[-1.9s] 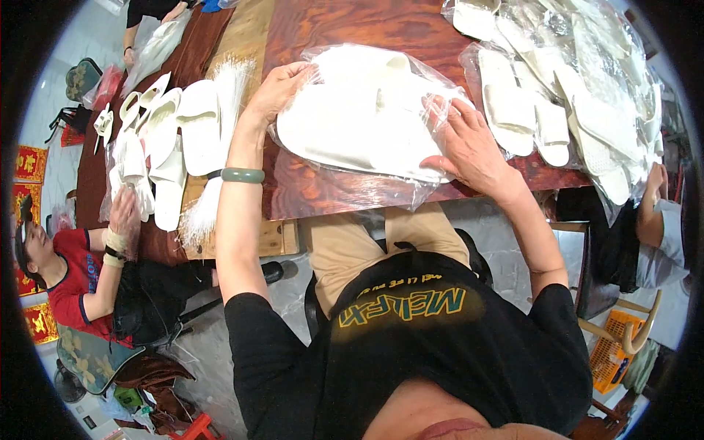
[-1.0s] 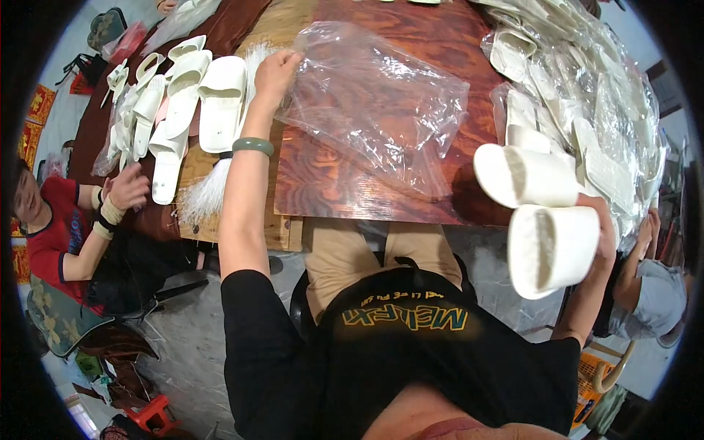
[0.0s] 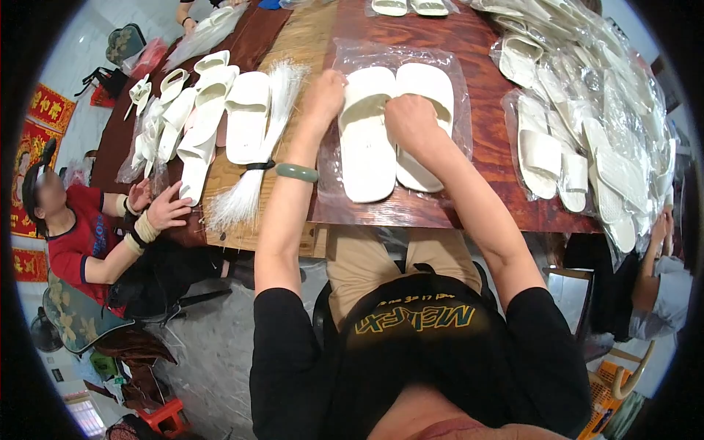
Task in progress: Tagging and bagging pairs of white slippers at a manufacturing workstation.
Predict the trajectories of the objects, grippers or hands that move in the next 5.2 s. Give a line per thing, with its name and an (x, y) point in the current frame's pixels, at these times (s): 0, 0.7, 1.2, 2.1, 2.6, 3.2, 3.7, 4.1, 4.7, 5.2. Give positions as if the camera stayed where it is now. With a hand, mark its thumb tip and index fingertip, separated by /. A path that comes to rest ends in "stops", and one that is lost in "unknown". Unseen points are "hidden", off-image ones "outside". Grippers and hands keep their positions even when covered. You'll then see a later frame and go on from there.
white slipper, size 41: (367, 134) (384, 140) (384, 140) (384, 140) (374, 122) (374, 121) (372, 120) (396, 131) stops
white slipper, size 40: (425, 115) (446, 144) (446, 144) (446, 144) (446, 144) (446, 144) (446, 144) (463, 148) (461, 154) (456, 152)
thin plastic tag fastener: hidden (402, 115) (396, 130) (394, 125) hidden hidden hidden (442, 158) (417, 138) (415, 136)
left hand: (340, 74)/(344, 77) (383, 134)/(390, 137) (367, 135)/(369, 134) (386, 122)/(381, 127) (377, 113)/(372, 120) (381, 105)/(378, 111) (382, 117)/(379, 119) (439, 173)/(448, 161) (414, 156)/(410, 161) (420, 155)/(412, 165)
right hand: (394, 118)/(401, 119) (427, 104)/(424, 101) (442, 139)/(443, 127) (429, 162)/(426, 153) (386, 87)/(380, 85) (394, 93)/(387, 91) (396, 75)/(397, 79) (426, 85)/(424, 87) stops

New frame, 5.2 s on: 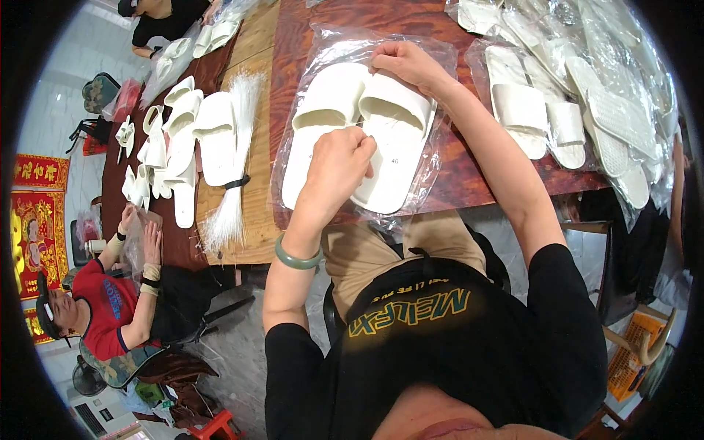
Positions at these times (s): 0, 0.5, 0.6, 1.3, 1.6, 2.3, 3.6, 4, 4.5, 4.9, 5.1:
white slipper, size 40: (391, 137) (401, 129) (400, 129) (406, 132) (395, 153) stops
clear plastic bag: (365, 126) (365, 126) (365, 126) (365, 126) (365, 126) (383, 129) (379, 142) (379, 146) (379, 147) (385, 139) (398, 139)
left hand: (372, 142)/(369, 154) (391, 106)/(401, 115) (391, 103)/(401, 113) (392, 97)/(386, 92) (359, 52)/(360, 48) (340, 57)/(345, 55) (325, 53)/(335, 51) (318, 53)/(329, 52) (320, 57)/(330, 59) (319, 68)/(325, 64) (309, 59)/(316, 69)
right hand: (374, 63)/(372, 67) (392, 55)/(392, 53) (388, 57)/(389, 53) (399, 51)/(392, 46) (382, 48)/(367, 37) (349, 54)/(334, 42) (341, 28)/(339, 38) (334, 47)/(334, 51) (333, 54)/(333, 53) (324, 63)/(323, 58) (322, 66)/(319, 61)

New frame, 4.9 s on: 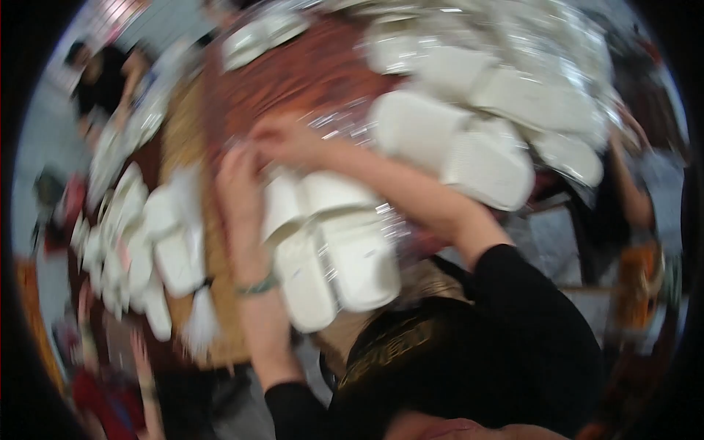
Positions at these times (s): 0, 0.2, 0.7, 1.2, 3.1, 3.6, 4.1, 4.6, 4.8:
left hand: (255, 153)/(260, 147) (243, 145)/(252, 154) (239, 147)/(248, 153) (242, 145)/(252, 152) (253, 145)/(258, 141) stops

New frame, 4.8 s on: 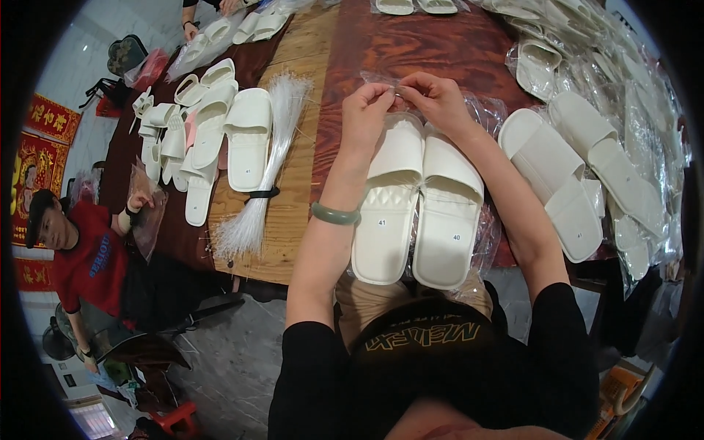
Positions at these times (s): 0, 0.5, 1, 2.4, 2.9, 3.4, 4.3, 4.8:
white slipper, size 41: (388, 201) (388, 201) (388, 201) (373, 169) (299, 178) (229, 256) (188, 323) (164, 224)
white slipper, size 40: (449, 209) (449, 209) (449, 209) (445, 200) (372, 205) (297, 273) (226, 310) (225, 219)
clear plastic bag: (427, 189) (427, 188) (426, 188) (423, 169) (441, 181) (402, 186) (265, 96) (286, 100)
left hand: (393, 91)/(398, 88) (393, 92)/(399, 89) (390, 90)/(396, 89) (429, 175)/(413, 176) (334, 185)/(323, 203) (258, 270)/(256, 286) (204, 321)/(199, 316) (186, 223)/(182, 218)
right hand: (402, 88)/(399, 87) (402, 89)/(399, 88) (400, 90)/(398, 88) (430, 100)/(424, 100) (432, 104)/(431, 96) (414, 265)/(388, 235) (247, 138)/(227, 132) (276, 147)/(269, 117)

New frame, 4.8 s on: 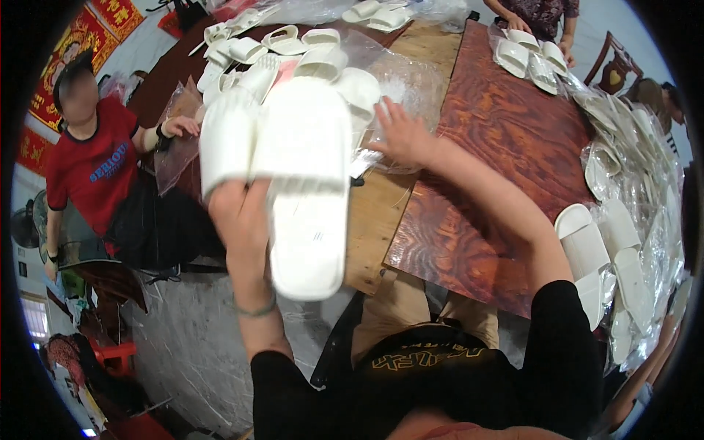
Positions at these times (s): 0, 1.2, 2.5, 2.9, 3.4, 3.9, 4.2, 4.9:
white slipper, size 41: (229, 159) (295, 78) (359, 100) stops
white slipper, size 40: (307, 187) (346, 109) (410, 117) stops
clear plastic bag: (398, 99) (410, 76) stops
white slipper, size 41: (583, 258) (576, 261) (540, 241) (526, 229) (484, 207) (481, 231) stops
white slipper, size 40: (625, 253) (625, 253) (609, 245) (600, 232) (564, 219) (540, 260) stops
left hand: (264, 171)/(258, 163) (329, 77)/(315, 83) (536, 240)/(517, 198) (538, 203)/(534, 178) (492, 170)/(492, 144) (492, 215)/(472, 161) (510, 210)/(485, 164) (487, 182)/(489, 179)
right hand: (372, 138)/(374, 106) (572, 288)/(585, 273) (611, 238)/(618, 226) (622, 231)/(621, 239) (597, 224)/(594, 226) (542, 255)/(541, 244) (502, 245)/(503, 232) (516, 237)/(512, 224)

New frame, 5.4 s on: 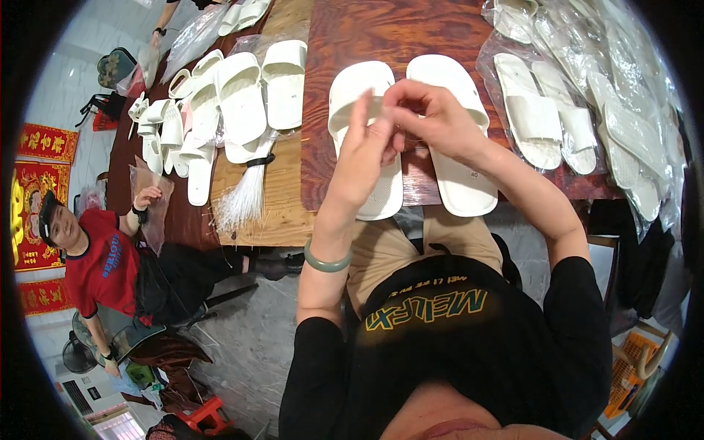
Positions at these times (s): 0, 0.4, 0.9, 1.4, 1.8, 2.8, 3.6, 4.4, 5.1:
white slipper, size 41: (368, 140) (368, 140) (368, 140) (355, 133) (357, 135) (359, 130) (367, 120) stops
thin plastic tag fastener: (391, 119) (470, 107) (374, 117) hidden hidden hidden (419, 129) (425, 135) hidden
left hand: (379, 110)/(392, 96) (347, 169)/(357, 163) (365, 129)/(372, 132) (355, 111)/(349, 118) (366, 95)/(359, 95) (381, 81)/(361, 82) (425, 177)/(446, 159) (436, 163)/(445, 150) (442, 132)/(425, 144)
right hand: (389, 111)/(387, 111) (463, 69)/(454, 71) (386, 86)/(386, 84) (378, 80)/(368, 78) (375, 82)/(365, 82) (375, 72)/(366, 70) (392, 46)/(391, 49) (406, 41)/(402, 43) (408, 42)/(406, 45)

